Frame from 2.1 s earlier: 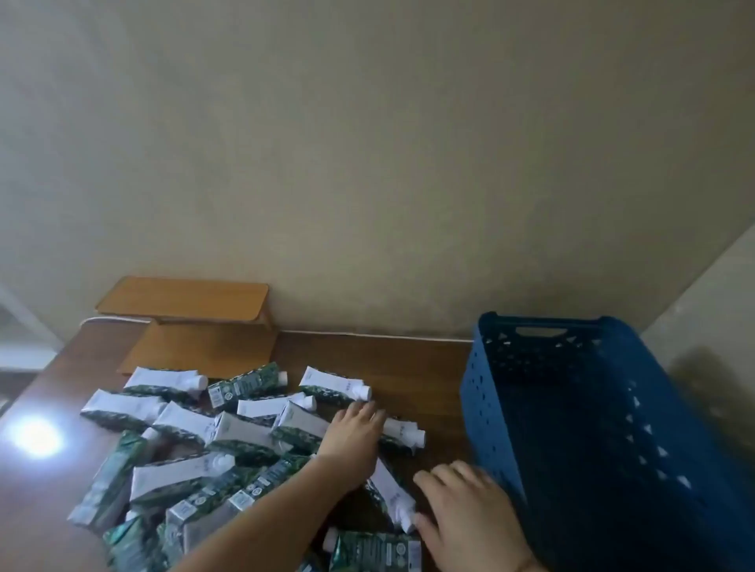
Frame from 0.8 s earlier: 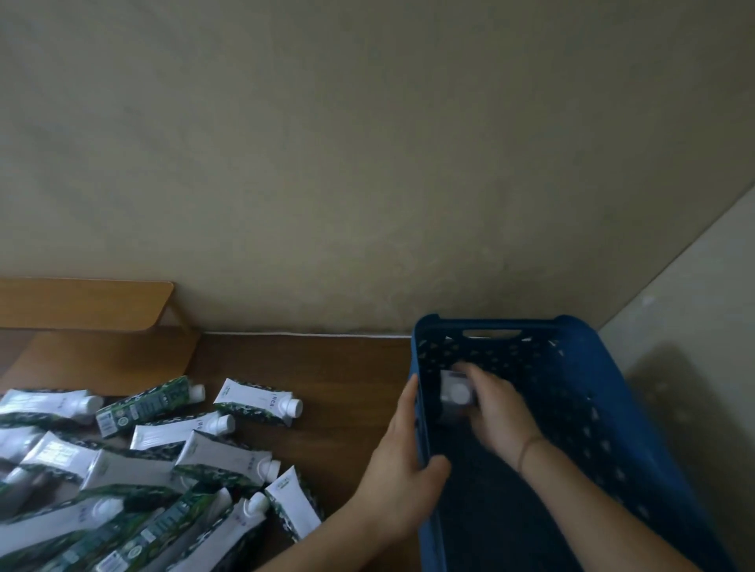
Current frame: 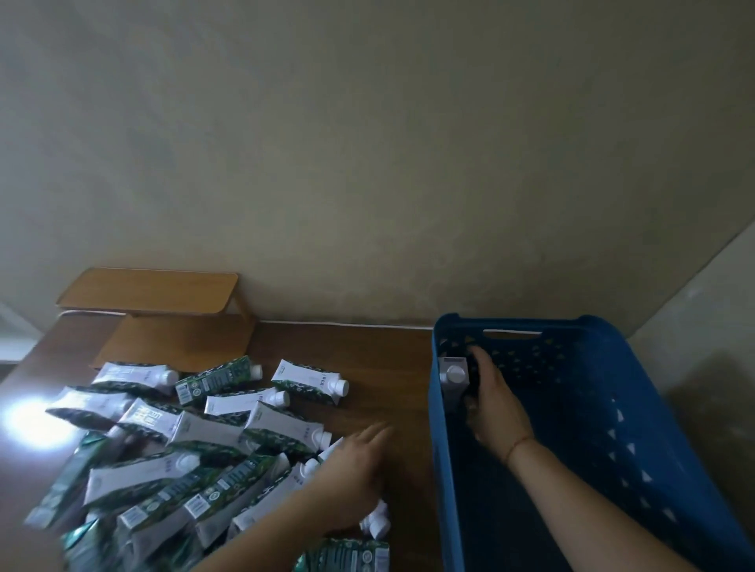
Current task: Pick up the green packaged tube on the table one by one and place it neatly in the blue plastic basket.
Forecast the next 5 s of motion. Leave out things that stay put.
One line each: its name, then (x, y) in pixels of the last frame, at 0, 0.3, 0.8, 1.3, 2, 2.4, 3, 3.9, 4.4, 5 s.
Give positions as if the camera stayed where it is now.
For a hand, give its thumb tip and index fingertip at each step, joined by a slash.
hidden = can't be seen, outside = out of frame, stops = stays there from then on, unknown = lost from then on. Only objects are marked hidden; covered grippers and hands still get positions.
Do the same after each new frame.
green and white carton tube: (360, 495) (361, 498) (413, 411) (507, 399) (457, 406) (460, 410) (450, 400) stops
green and white carton tube: (348, 557) (348, 557) (348, 557) (348, 557) (348, 557) outside (352, 495) (495, 453) (465, 465) (461, 436)
left hand: (378, 473)/(408, 428) (338, 494)/(378, 467) (419, 435)/(401, 375) (453, 430)/(448, 385) (452, 436)/(436, 383) (404, 541)/(406, 476) (357, 454)/(342, 435) (440, 416)/(440, 401) (452, 427)/(444, 404) (454, 429)/(443, 410)
right hand: (471, 402)/(466, 347) (468, 396)/(468, 352) (400, 439)/(430, 377) (490, 418)/(506, 373) (454, 430)/(466, 400) (468, 440)/(468, 415) (411, 496)/(411, 452) (483, 470)/(479, 426) (468, 472)/(489, 388) (437, 458)/(454, 400)

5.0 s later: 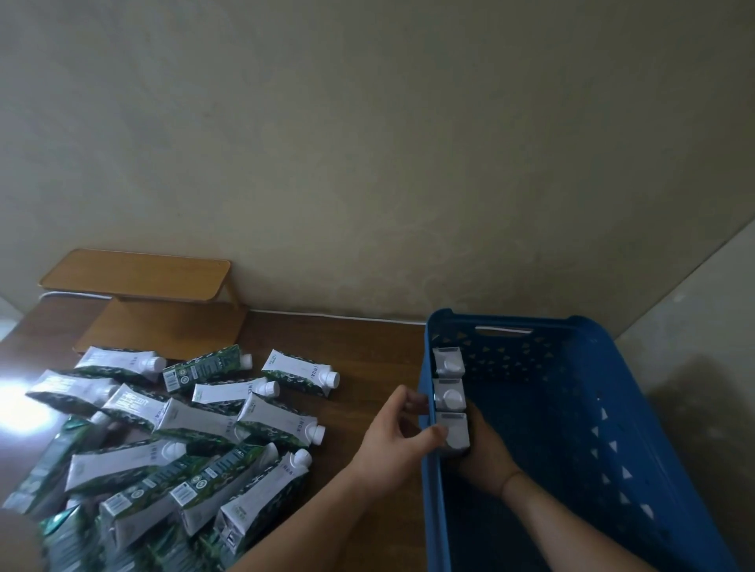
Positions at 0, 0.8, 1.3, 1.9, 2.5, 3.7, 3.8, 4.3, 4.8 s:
green and white carton tube: hidden (262, 419) (312, 401) (537, 424) (440, 458) (439, 464) stops
green and white carton tube: (262, 499) (262, 499) (262, 499) (262, 499) (262, 499) (486, 460) (518, 465) (450, 488) (446, 498)
left hand: (445, 425)/(436, 405) (337, 440)/(345, 406) (324, 419)/(313, 373) (459, 495)/(416, 394) (435, 479)/(418, 401) (424, 517)/(404, 414) (430, 513)/(411, 423) (435, 512)/(416, 430) outside/(348, 516)
right hand: (427, 453)/(444, 395) (476, 434)/(451, 388) (358, 434)/(356, 391) (535, 428)/(575, 399) (436, 474)/(437, 421) (499, 493)/(516, 440) (538, 494)/(555, 437) (433, 520)/(421, 460) (433, 537)/(422, 456)

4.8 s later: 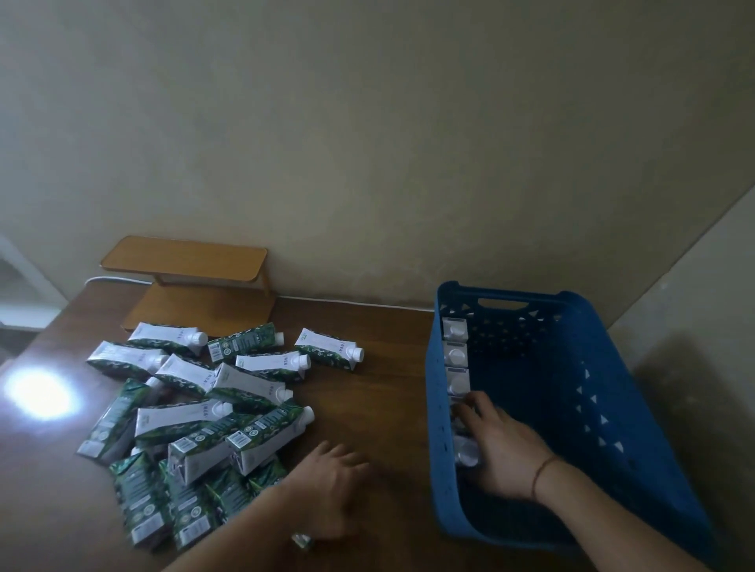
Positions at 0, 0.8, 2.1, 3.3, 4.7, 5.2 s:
green and white carton tube: (278, 493) (349, 437) (523, 437) (482, 338) stops
green and white carton tube: (269, 434) (269, 434) (269, 434) hidden (522, 340) (481, 363)
left hand: (358, 516)/(379, 463) (347, 397)/(351, 388) (451, 369)/(442, 359) (374, 418)/(353, 377) (462, 368)/(444, 341) (460, 371)/(445, 346)
right hand: (457, 471)/(445, 408) (365, 466)/(374, 391) (512, 446)/(508, 402) (486, 365)/(492, 324) (520, 350)/(527, 312) (491, 377)/(483, 349)

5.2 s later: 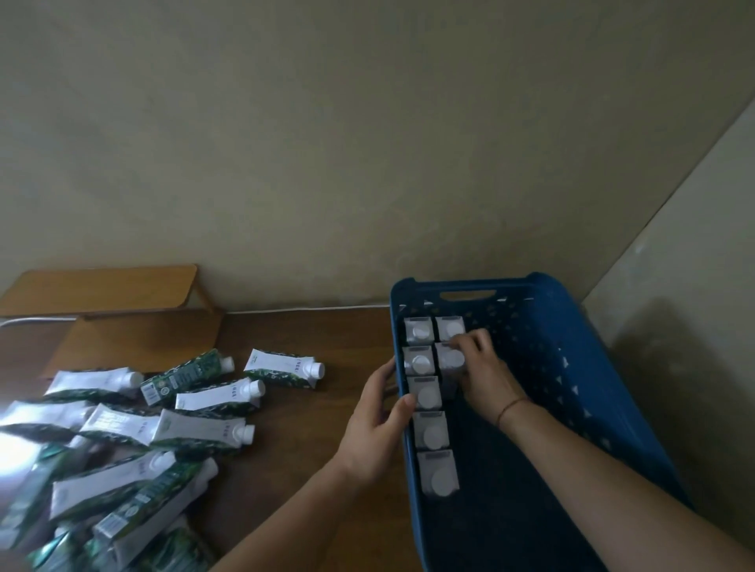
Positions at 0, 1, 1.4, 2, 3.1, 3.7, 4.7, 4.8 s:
green and white carton tube: (153, 509) (158, 503) (175, 481) (396, 341) (458, 394) stops
green and white carton tube: (201, 432) (201, 432) (201, 432) (201, 432) (201, 432) (225, 435) (497, 415) (485, 413)
left hand: (417, 393)/(404, 358) (166, 520)/(153, 466) (175, 526)/(153, 473) (315, 425)/(310, 383) (350, 420)/(340, 377) (217, 460)/(218, 415) (407, 430)/(396, 371) (418, 431)/(402, 372)
right hand: (462, 378)/(450, 348) (212, 517)/(209, 471) (191, 471)/(225, 436) (425, 336)/(440, 282) (452, 418)/(455, 345) (301, 416)/(286, 391) (490, 431)/(491, 378) (477, 436)/(474, 386)

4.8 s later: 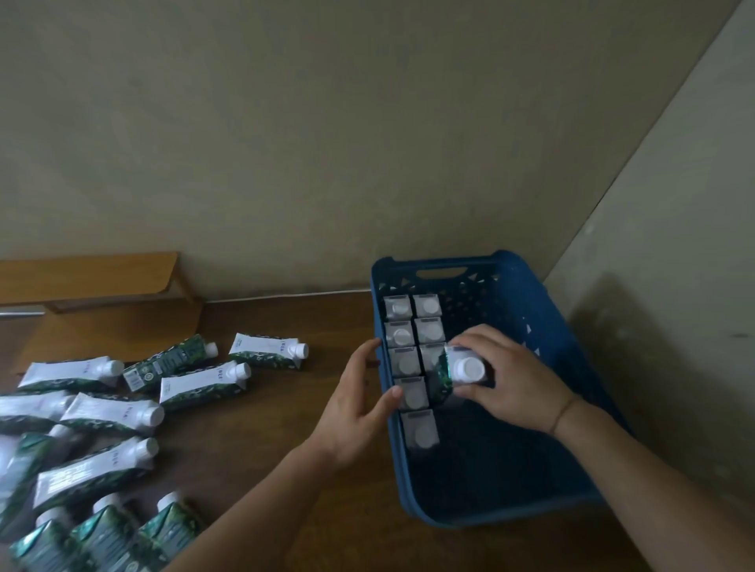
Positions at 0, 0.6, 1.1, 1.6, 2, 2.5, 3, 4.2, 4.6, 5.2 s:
green and white carton tube: (460, 368) (445, 391) stops
green and white carton tube: (172, 526) (172, 526) (172, 526) (205, 537) (285, 385) (499, 388) (453, 426) (458, 419) stops
green and white carton tube: (268, 350) (268, 350) (268, 350) (268, 350) (268, 350) (268, 350) (268, 350) (284, 334) (356, 271) (453, 308)
left hand: (402, 385)/(385, 338) (345, 422)/(345, 400) (119, 510)/(139, 482) (130, 476)/(148, 451) (240, 412)/(245, 387) (405, 350)/(394, 319) (395, 364)/(396, 321) (292, 345)/(289, 313) (360, 297)/(337, 253) (386, 315)/(371, 271)
right hand: (453, 389)/(449, 346) (447, 416)/(440, 366) (203, 485)/(199, 439) (186, 548)/(188, 475) (278, 380)/(322, 315) (490, 393)/(505, 336) (431, 435)/(460, 411) (300, 349)/(306, 305) (351, 269)/(370, 258) (456, 328)/(451, 295)

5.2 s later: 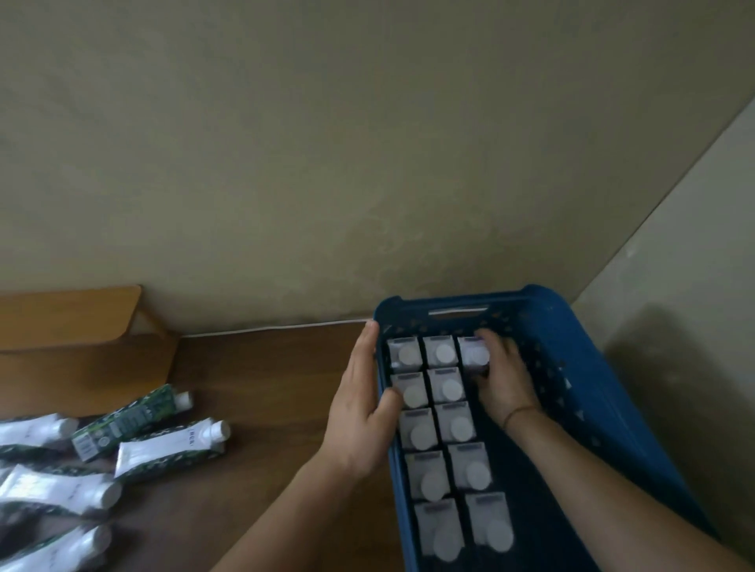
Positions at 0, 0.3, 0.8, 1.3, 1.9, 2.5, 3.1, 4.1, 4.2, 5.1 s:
green and white carton tube: (170, 448) (170, 448) (174, 446) (301, 430) (510, 377) (481, 386) stops
green and white carton tube: (127, 422) (127, 422) (127, 422) (127, 422) (127, 422) (127, 422) (127, 422) (388, 373) (473, 374) (490, 416)
left hand: (394, 382)/(374, 320) (388, 383)/(374, 327) (211, 480)/(197, 434) (328, 438)/(293, 402) (409, 442)/(394, 378) (386, 447)/(384, 393) (96, 525)/(108, 507) (300, 426)/(299, 400) (347, 418)/(341, 374) (406, 417)/(383, 362)
right hand: (477, 378)/(470, 335) (469, 374)/(484, 333) (336, 393)/(329, 366) (265, 456)/(286, 401) (505, 395)/(499, 348) (497, 397)/(482, 347) (179, 428)/(156, 365) (412, 399)/(432, 323) (495, 401)/(517, 328) (499, 438)/(474, 365)

